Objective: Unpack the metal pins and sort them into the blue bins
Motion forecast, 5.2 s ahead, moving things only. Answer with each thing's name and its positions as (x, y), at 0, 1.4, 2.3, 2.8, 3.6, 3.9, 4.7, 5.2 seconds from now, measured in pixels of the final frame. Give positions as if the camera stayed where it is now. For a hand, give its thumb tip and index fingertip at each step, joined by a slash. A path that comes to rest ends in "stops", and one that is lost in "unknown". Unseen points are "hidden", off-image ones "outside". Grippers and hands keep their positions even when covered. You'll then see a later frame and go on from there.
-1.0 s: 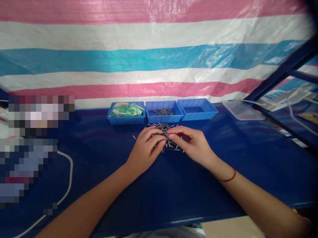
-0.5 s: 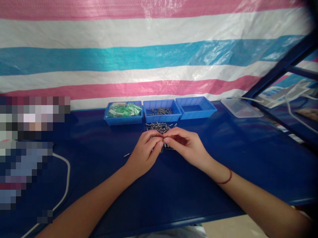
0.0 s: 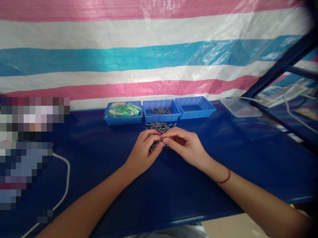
metal pin: (162, 139) (188, 105) stops
metal pin: hidden (194, 152) (195, 153) (184, 138) (163, 142) (163, 143) (169, 122) (191, 109)
thin metal pin: (131, 138) (131, 138) (133, 156) (135, 149) (160, 141) (160, 144) hidden hidden
left hand: (162, 145)/(164, 142) (142, 131)/(145, 127) (135, 162)/(131, 160) (131, 152)/(129, 157) (161, 145)/(159, 145) (164, 148)/(163, 145) (158, 142)/(155, 132) (143, 141)/(143, 144)
right hand: (165, 141)/(162, 139) (191, 115)/(189, 107) (192, 149)/(201, 151) (188, 144)/(190, 148) (164, 142)/(163, 142) (165, 144)/(161, 144) (173, 129)/(170, 132) (201, 108)/(196, 111)

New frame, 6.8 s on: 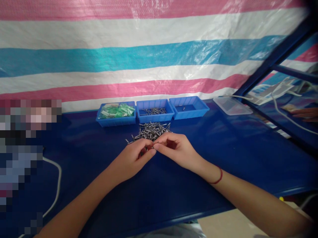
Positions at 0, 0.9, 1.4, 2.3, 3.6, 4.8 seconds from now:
metal pin: (153, 145) (167, 116) (184, 109) hidden hidden hidden
metal pin: hidden hidden hidden (166, 128) (156, 139) (150, 145)
left hand: (156, 150)/(155, 152) (143, 141)/(143, 135) (129, 145)/(132, 143) (126, 142)/(129, 144) (148, 143)/(146, 145) (153, 148)/(150, 147)
right hand: (155, 147)/(156, 148) (169, 123)/(167, 128) (191, 106)/(186, 110) (168, 127)/(170, 135) (157, 144)/(153, 139) (156, 149)/(152, 150)

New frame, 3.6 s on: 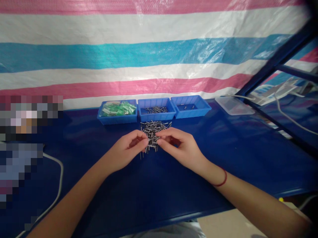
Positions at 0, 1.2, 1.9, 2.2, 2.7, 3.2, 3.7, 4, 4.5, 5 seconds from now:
metal pin: (158, 138) (152, 143) (187, 109) hidden hidden hidden hidden hidden hidden hidden
thin metal pin: hidden hidden (132, 142) (133, 142) (135, 144) (136, 141) (154, 142) stops
left hand: (149, 141)/(148, 143) (155, 146)/(151, 145) (130, 145)/(130, 142) (132, 145)/(132, 144) (132, 147)/(135, 146) (135, 143)/(135, 146) (152, 144)/(155, 144) (155, 143)/(157, 142) (156, 145)/(158, 145) (152, 143)/(154, 141)
right hand: (159, 143)/(155, 137) (157, 147)/(154, 149) (194, 104)/(189, 111) (182, 112)/(177, 120) (172, 122)/(171, 130) (169, 127)/(172, 136) (156, 145)/(153, 140) (159, 145)/(156, 141) stops

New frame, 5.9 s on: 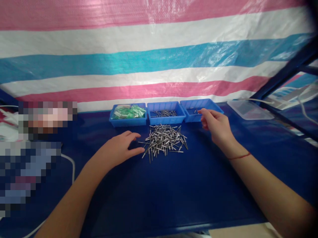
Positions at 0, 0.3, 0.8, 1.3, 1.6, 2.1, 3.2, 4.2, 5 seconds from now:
metal pin: hidden hidden (175, 132) (153, 140) (149, 138) (156, 139) (198, 109) hidden hidden
metal pin: hidden hidden hidden hidden hidden hidden (144, 142) (157, 140) (169, 113)
left hand: (144, 148)/(142, 138) (143, 148)/(144, 147) (142, 143)/(143, 145) (153, 140)/(155, 143) (153, 139)/(154, 145) (155, 141)/(156, 140) (142, 145)/(144, 142) (157, 143)/(161, 143) (153, 139)/(153, 132)
right hand: (202, 110)/(199, 115) (185, 123)/(183, 127) (175, 134)/(174, 137) (155, 141)/(153, 138) (152, 138)/(150, 139) (160, 141)/(154, 139) (178, 117)/(174, 121) (160, 140)/(158, 140) (172, 122)/(168, 123)

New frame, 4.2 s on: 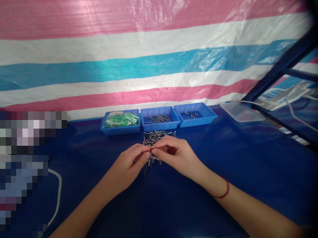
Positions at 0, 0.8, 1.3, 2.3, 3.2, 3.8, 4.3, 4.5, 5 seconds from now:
metal pin: (151, 151) (162, 120) hidden hidden hidden hidden hidden hidden hidden
metal pin: hidden hidden (139, 155) (149, 153) (148, 148) hidden hidden hidden hidden
metal pin: hidden hidden hidden hidden hidden hidden (163, 135) (148, 151) (150, 150)
left hand: (150, 154)/(155, 152) (146, 149)/(146, 141) (136, 157)/(137, 157) (149, 157)/(150, 157) (148, 154)/(147, 147) (145, 166)/(144, 157) (137, 157)/(142, 155) (143, 158)/(149, 148) (147, 151)/(148, 147)
right hand: (153, 151)/(151, 151) (165, 130)/(162, 131) (179, 119)/(175, 123) (151, 153)/(149, 155) (152, 149)/(148, 152) (181, 119)/(177, 123) (165, 131)/(163, 139) (151, 155)/(148, 153) (149, 155)/(150, 162)

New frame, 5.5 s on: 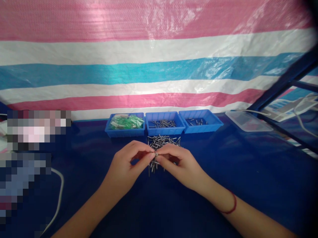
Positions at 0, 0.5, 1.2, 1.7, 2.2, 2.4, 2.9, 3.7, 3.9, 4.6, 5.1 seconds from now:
metal pin: hidden hidden hidden (161, 150) (156, 157) (158, 157) (156, 158) (158, 153) (180, 131) hidden hidden
left hand: (152, 154)/(152, 154) (153, 156)/(155, 157) (153, 172)/(144, 173) (141, 167)/(139, 169) (154, 162)/(154, 158) (156, 158)/(157, 155) (153, 156)/(153, 155) (154, 157)/(155, 154) (152, 154)/(152, 145) (149, 160)/(151, 161) (147, 153)/(149, 155)
right hand: (157, 158)/(154, 160) (162, 157)/(161, 157) (193, 123)/(190, 124) (164, 151)/(160, 152) (158, 160)/(153, 160) (158, 160)/(154, 160) (155, 162)/(153, 166) (163, 157)/(164, 163) (182, 130)/(181, 139) (177, 134)/(175, 134) (159, 160)/(155, 155)

